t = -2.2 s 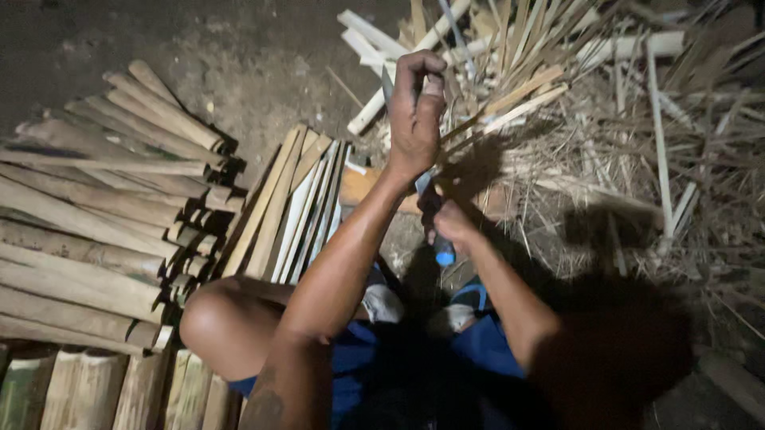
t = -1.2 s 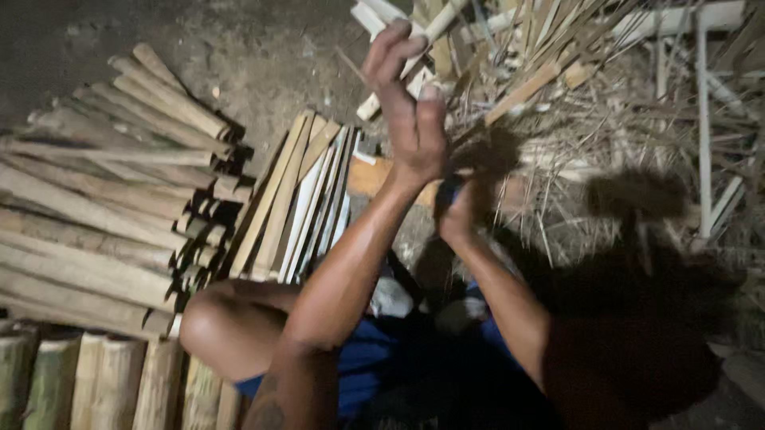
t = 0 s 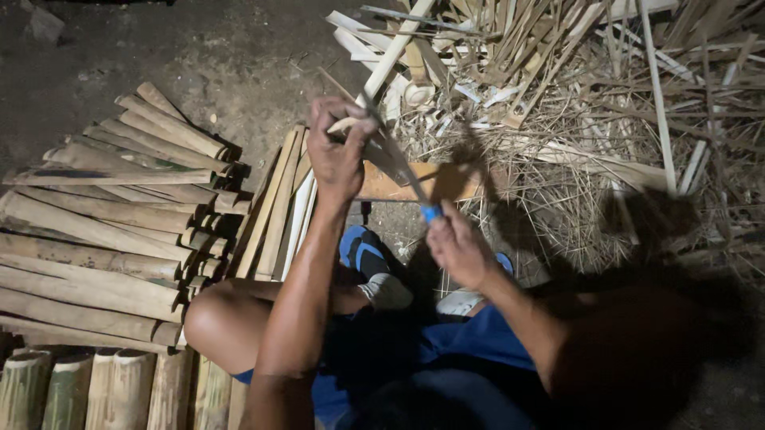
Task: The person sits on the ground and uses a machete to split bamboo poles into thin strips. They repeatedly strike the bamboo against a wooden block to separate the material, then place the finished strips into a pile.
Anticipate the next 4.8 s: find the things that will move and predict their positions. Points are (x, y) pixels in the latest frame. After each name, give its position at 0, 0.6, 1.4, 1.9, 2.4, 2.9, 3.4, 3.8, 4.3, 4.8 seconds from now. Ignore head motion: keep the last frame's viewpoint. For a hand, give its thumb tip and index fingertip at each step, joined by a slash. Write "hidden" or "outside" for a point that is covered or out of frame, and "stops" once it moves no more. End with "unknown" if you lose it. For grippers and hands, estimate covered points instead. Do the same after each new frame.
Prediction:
machete with blue handle: (403, 167) (413, 171) (389, 170) (388, 138) (424, 180) (423, 180) (415, 184) (414, 198) (424, 196) (408, 180)
tan bamboo slat: (373, 149) (368, 149) (365, 147) (374, 138) (355, 139) (357, 95) (355, 131) (340, 155) (361, 154) (361, 135)
left hand: (374, 120)/(362, 118) (348, 110)/(347, 117) (362, 121)/(347, 106) (368, 95)/(352, 96) (316, 106)/(297, 101) (334, 96)/(334, 75) (354, 101)/(344, 93) (262, 108)/(294, 106) (299, 90)/(333, 108) (350, 105)/(322, 81)
right hand: (435, 218)/(429, 222) (439, 212)/(440, 223) (416, 222)/(414, 234) (417, 202)/(419, 215) (436, 212)/(435, 226) (439, 220)/(439, 241) (429, 216)/(429, 225) (416, 213)/(421, 224) (429, 221)/(431, 231) (421, 211)/(421, 228)

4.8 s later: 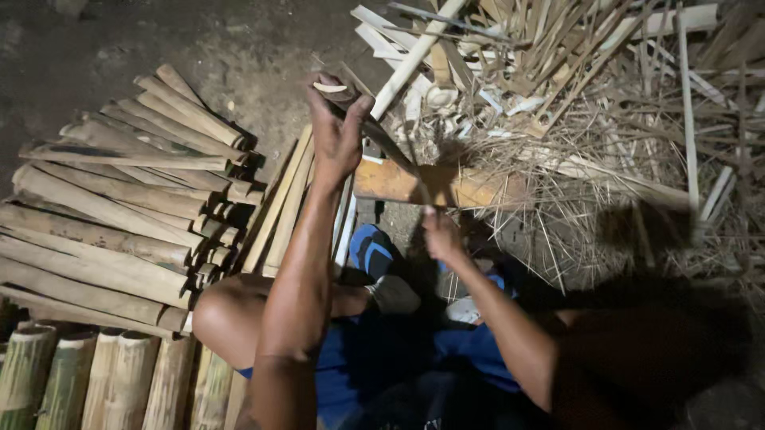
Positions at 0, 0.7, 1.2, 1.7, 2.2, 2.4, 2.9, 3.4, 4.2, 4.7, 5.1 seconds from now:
machete with blue handle: (418, 177) (427, 179) (337, 175) (327, 183) (322, 185) (326, 167) (418, 90) (473, 82) (476, 87) (478, 82) (481, 45)
tan bamboo slat: (373, 129) (322, 116) (210, 140) (162, 152) (174, 111) stops
tan bamboo slat: (289, 209) (289, 209) (289, 209) (289, 209) (274, 187) (288, 184) (286, 84) (443, 140) (470, 156) (477, 135) (472, 109)
left hand: (363, 100)/(334, 74) (358, 123)/(339, 117) (307, 181)/(282, 184) (229, 183)/(219, 191) (302, 218)/(282, 206) (313, 200)/(305, 204) (351, 108)/(330, 89) (451, 159)/(438, 108) (464, 171)/(455, 121) (467, 160)/(450, 109) outside
right hand: (431, 208)/(429, 225) (436, 209)/(436, 227) (373, 212)/(376, 231) (363, 216)/(369, 233) (359, 215)/(366, 231) (360, 203)/(367, 219) (439, 182)/(440, 179) (490, 196)/(495, 163) (496, 205)/(514, 172) (507, 187)/(529, 148) (524, 167)/(538, 147)

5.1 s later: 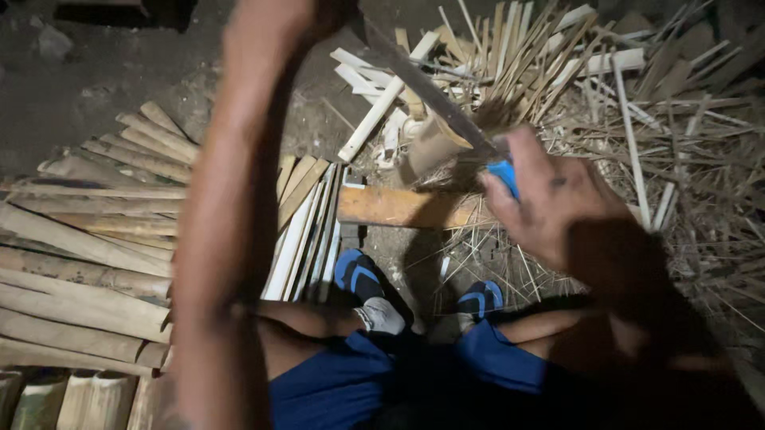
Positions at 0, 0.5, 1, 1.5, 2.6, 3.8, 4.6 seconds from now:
machete with blue handle: (436, 102) (395, 168) (406, 194) (407, 204) (431, 112) (466, 187) (391, 187)
tan bamboo slat: (430, 149) (420, 179) (442, 173) (373, 110) (376, 120) (371, 140) (385, 153)
left hand: (370, 57)/(360, 35) (373, 101)/(353, 108) (365, 112)/(350, 120) (370, 88)/(383, 81) (360, 73)/(345, 42) (325, 113)/(312, 92) (357, 133)/(352, 132)
right hand: (480, 200)/(491, 184) (456, 219)/(461, 206) (452, 226)/(457, 212) (420, 229)/(425, 226) (437, 186)/(437, 182) (472, 251)/(480, 233) (423, 243)/(422, 244)

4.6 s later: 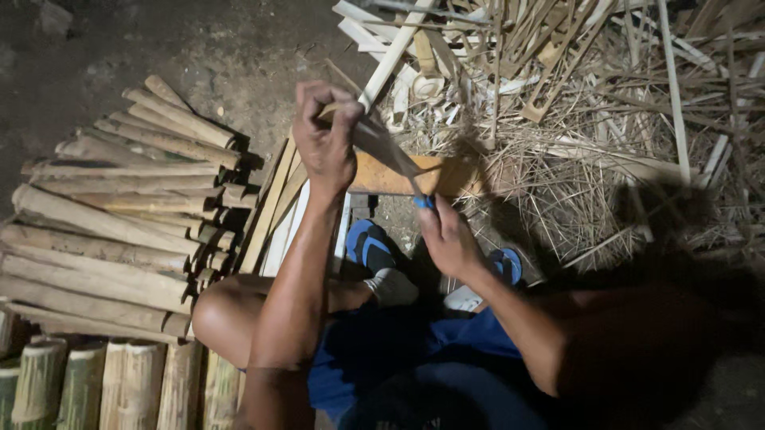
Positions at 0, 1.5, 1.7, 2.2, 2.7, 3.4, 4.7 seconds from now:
machete with blue handle: (397, 155) (412, 173) (418, 168) (421, 175) (417, 177) (420, 191) (422, 181)
tan bamboo slat: (368, 141) (374, 133) (383, 136) (375, 137) (365, 121) (361, 153) (368, 136)
left hand: (349, 101)/(344, 100) (348, 82)/(338, 90) (360, 85)/(349, 90) (343, 117)/(339, 106) (375, 134)/(374, 128) (299, 109)/(318, 111) (356, 102)/(321, 87)
right hand: (434, 217)/(433, 216) (420, 206)/(422, 222) (439, 214)/(439, 230) (437, 220)/(444, 233) (442, 214)/(443, 232) (420, 214)/(424, 217) (436, 212)/(439, 210)

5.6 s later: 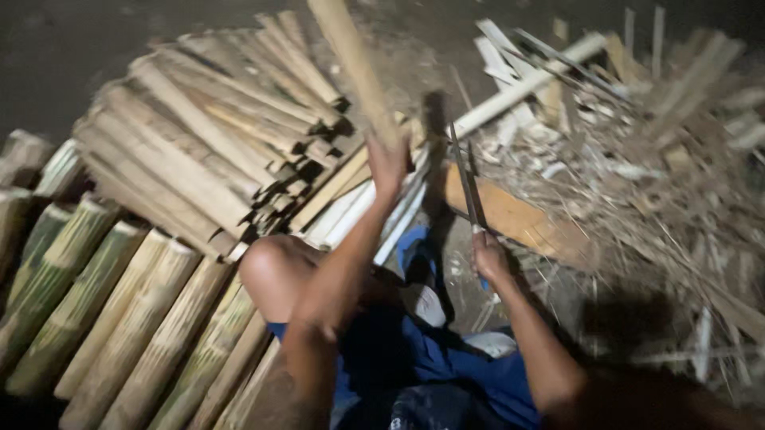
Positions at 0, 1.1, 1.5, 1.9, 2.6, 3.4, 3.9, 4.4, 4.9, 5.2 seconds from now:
machete with blue handle: (463, 179) (369, 177) (366, 160) (471, 115) (680, 175) (683, 179) (674, 173) (666, 154) (562, 178) (542, 195)
tan bamboo slat: (356, 74) (275, 81) stops
yellowish bamboo slat: (341, 182) (348, 179) (336, 182) (386, 122) (624, 194) (646, 246) (649, 249) (652, 248) (587, 212) (582, 218)
left hand: (400, 128)/(372, 115) (338, 196)/(328, 192) (338, 198)/(332, 189) (392, 148)/(378, 124) (588, 209)/(606, 153) (601, 249)/(624, 198) (610, 253)/(631, 205) (613, 159)/(636, 88) (552, 88)/(524, 89) (554, 119)/(520, 117)
right hand: (478, 229)/(473, 246) (403, 223)/(406, 240) (400, 214)/(404, 231) (468, 208)/(469, 214) (640, 290)/(650, 265) (648, 300)/(673, 287) (656, 298)/(680, 284) (667, 264)/(696, 245) (595, 259)/(611, 251) (577, 253)/(591, 243)

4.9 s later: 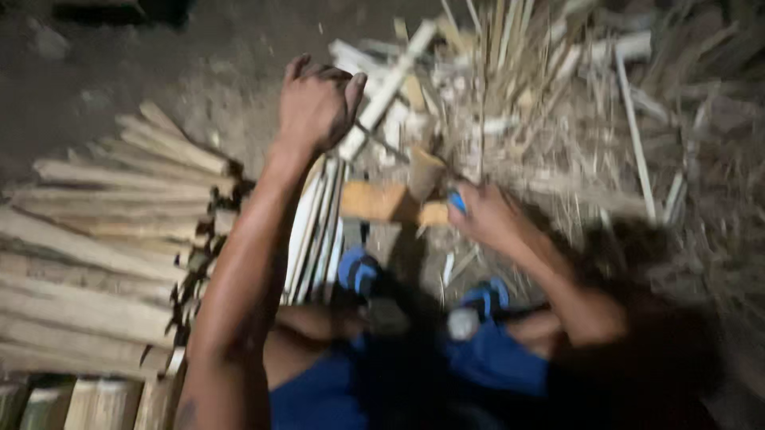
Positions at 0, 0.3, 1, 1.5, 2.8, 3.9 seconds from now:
machete with blue handle: (400, 155) (401, 175) (380, 187) (379, 183) (398, 166) (408, 177)
yellowish bamboo slat: (424, 173) (436, 181) (357, 292) (385, 302) (361, 116) (371, 120)
left hand: (355, 89)/(343, 98) (376, 112)/(356, 121) (337, 205)/(330, 193) (380, 302)/(369, 269) (340, 54)/(311, 15) (344, 54)/(299, 27)
right hand: (454, 208)/(465, 197) (449, 211)/(458, 199) (419, 231)/(425, 210) (415, 239)/(427, 220) (411, 194)/(413, 175) (427, 210)/(435, 208)

